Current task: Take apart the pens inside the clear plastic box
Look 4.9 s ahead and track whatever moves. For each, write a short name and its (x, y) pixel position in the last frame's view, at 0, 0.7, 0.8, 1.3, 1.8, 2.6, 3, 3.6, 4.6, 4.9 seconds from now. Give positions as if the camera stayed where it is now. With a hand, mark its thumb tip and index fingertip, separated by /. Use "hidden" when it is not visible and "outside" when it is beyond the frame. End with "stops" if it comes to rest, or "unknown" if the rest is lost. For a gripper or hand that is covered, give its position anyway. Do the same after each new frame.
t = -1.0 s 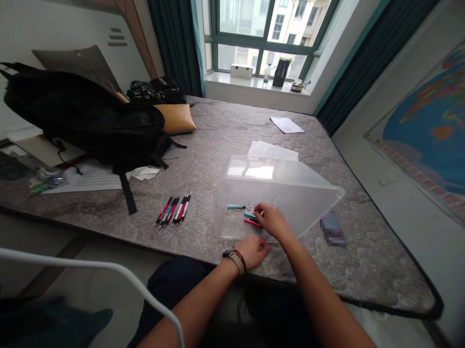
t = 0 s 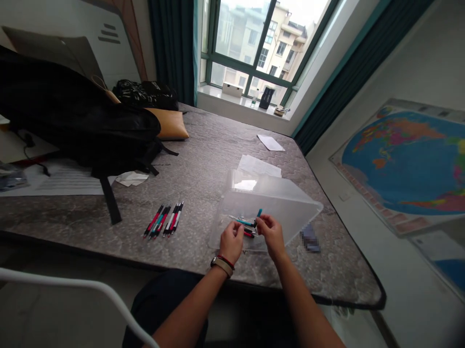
blue pen barrel: (259, 215) (229, 221) (229, 221) (228, 220) (229, 224) (230, 224) (233, 226) (248, 244) (243, 239) (239, 234)
thin pen ink refill: hidden hidden hidden hidden (249, 219) (256, 230) (271, 222) hidden hidden (255, 230)
left hand: (243, 226)/(245, 228) (237, 219)/(237, 220) (237, 219)/(237, 220) (235, 217)/(236, 220) (239, 221)/(238, 225) (241, 221)/(241, 226) (241, 223)/(242, 230) (253, 251)/(252, 252) (250, 245)/(249, 245) (246, 238)/(245, 238)
right hand: (258, 220)/(259, 220) (253, 227)/(253, 227) (246, 227)/(248, 226) (243, 222)/(240, 222) (248, 214)/(247, 213) (260, 220)/(264, 220) (267, 219)/(269, 214) (252, 215)/(248, 214) (248, 220)/(248, 221) (251, 229)/(251, 230)

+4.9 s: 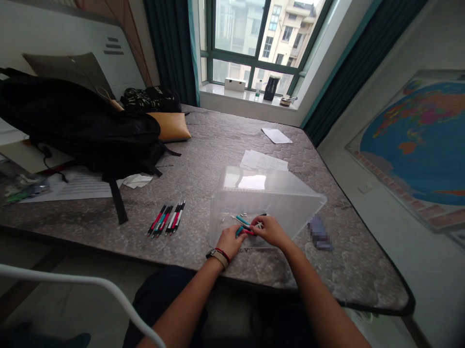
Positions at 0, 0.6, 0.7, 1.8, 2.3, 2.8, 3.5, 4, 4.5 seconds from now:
blue pen barrel: (240, 231) (241, 232) (240, 231) (241, 232) (241, 230) (242, 229) (232, 223) (233, 224) (236, 223)
thin pen ink refill: (256, 227) (257, 221) (255, 215) (252, 224) (256, 216) (252, 223) (237, 211) (236, 210) (248, 217)
left hand: (246, 235)/(246, 235) (248, 236)/(249, 234) (248, 234)/(249, 233) (247, 235)/(248, 231) (249, 233)/(249, 232) (250, 233)/(250, 232) (242, 222)/(242, 222) (244, 221)/(244, 220) unknown
right hand: (251, 226)/(251, 227) (250, 221)/(248, 221) (251, 215)/(250, 215) (246, 227)/(245, 228) (252, 216)/(248, 216) (259, 208)/(247, 216) (244, 218)/(241, 221) (243, 226)/(239, 222) (256, 209)/(255, 208)

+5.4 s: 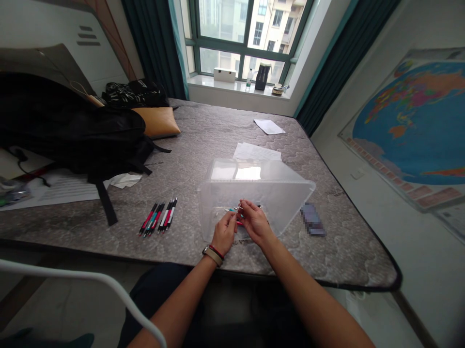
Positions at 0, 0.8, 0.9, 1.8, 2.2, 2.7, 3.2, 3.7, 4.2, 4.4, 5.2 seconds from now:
blue pen barrel: (235, 216) (233, 214) (233, 214) (220, 215) (219, 215) (217, 213) (221, 214) (222, 214) (223, 214) (224, 214) (227, 221)
thin pen ink refill: (239, 208) (236, 205) (236, 206) (224, 202) (222, 202) (216, 202) (224, 202) (226, 203) (227, 203) (228, 203) (237, 209)
left hand: (236, 215)/(240, 222) (236, 216)/(238, 223) (237, 216)/(238, 222) (225, 210)/(227, 210) (224, 209)/(226, 210) (219, 208)/(224, 209) (228, 210)/(229, 209) (229, 211)/(229, 209) (230, 211)/(230, 209) (230, 211)/(230, 210) (236, 216)/(238, 213)
right hand: (244, 204)/(242, 203) (237, 208)/(236, 209) (238, 207)/(236, 206) (245, 222)/(243, 221) (244, 221)/(246, 219) (260, 207)/(256, 205) (253, 219)/(251, 218) (254, 210)/(251, 209) (243, 211)/(243, 213) (241, 219)/(240, 217) (251, 201)/(248, 194)

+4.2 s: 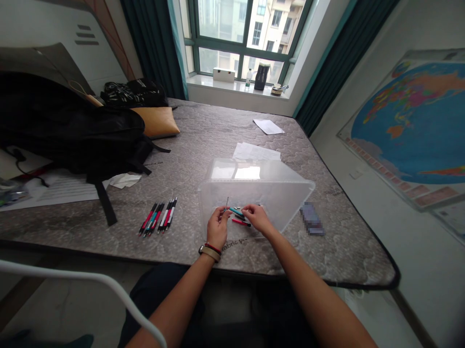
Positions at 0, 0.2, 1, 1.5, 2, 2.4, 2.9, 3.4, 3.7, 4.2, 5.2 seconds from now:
blue pen barrel: (223, 214) (225, 213) (227, 221) (229, 222) (229, 220) (229, 220) (232, 217) stops
thin pen ink refill: (227, 203) (228, 203) (237, 209) (239, 212) hidden hidden hidden hidden hidden hidden hidden
black pen grip section: hidden hidden (252, 196) (248, 201) (237, 211) (237, 211) (239, 210) (240, 208) (238, 212) stops
left hand: (230, 211)/(230, 209) (230, 211)/(230, 209) (237, 216)/(238, 213) (239, 218)/(240, 214) (238, 217)/(238, 213) (238, 217)/(234, 214) (238, 217)/(236, 216) (238, 217)/(235, 217) (239, 218)/(236, 217) (239, 217)/(235, 217) (240, 220)/(239, 219)
right hand: (243, 211)/(243, 212) (241, 219)/(240, 217) (251, 200)/(248, 194) (249, 199)/(244, 201) (236, 210)/(233, 213) (237, 208)/(242, 216) (242, 206)/(238, 207) (244, 204)/(238, 203) (240, 207)/(239, 207) (238, 209)/(235, 207) (240, 208)/(236, 211)

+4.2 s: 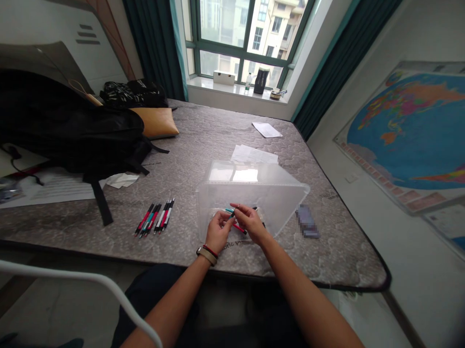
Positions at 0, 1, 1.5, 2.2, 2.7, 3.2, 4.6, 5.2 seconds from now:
right hand: (235, 210)/(231, 208) (236, 209)/(233, 212) (235, 212)/(235, 214) (245, 203)/(235, 204) (242, 205)/(234, 206) (234, 216)/(230, 217) (243, 204)/(233, 205) (240, 209)/(235, 208)

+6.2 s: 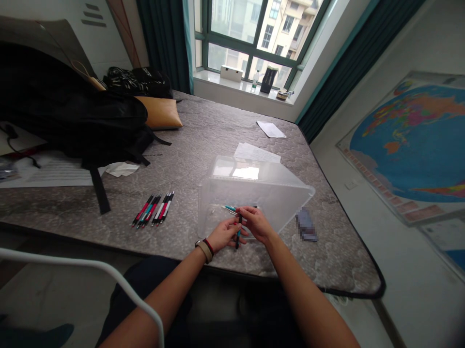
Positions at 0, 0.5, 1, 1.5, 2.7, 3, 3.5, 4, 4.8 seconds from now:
blue pen barrel: (238, 236) (243, 242) (239, 240) (241, 232) (235, 217) (239, 218) (238, 219) (239, 241) (235, 275)
black pen grip section: (240, 218) (246, 229) (237, 225) (232, 220) (220, 216) (223, 218) (224, 217) (221, 235) (216, 264)
left hand: (245, 224)/(245, 224) (252, 235)/(249, 234) (244, 230)/(242, 230) (242, 223)/(236, 221) (229, 215)/(225, 216) (234, 217)/(227, 217) (237, 217)/(229, 216) (232, 241)/(227, 237) (230, 278)/(222, 264)
right hand: (241, 210)/(237, 212) (243, 204)/(242, 204) (237, 210)/(235, 210) (247, 208)/(246, 206) (247, 217)/(245, 220) (253, 210)/(250, 226) (251, 214)/(249, 222) (254, 234)/(250, 250) (253, 278)/(247, 285)

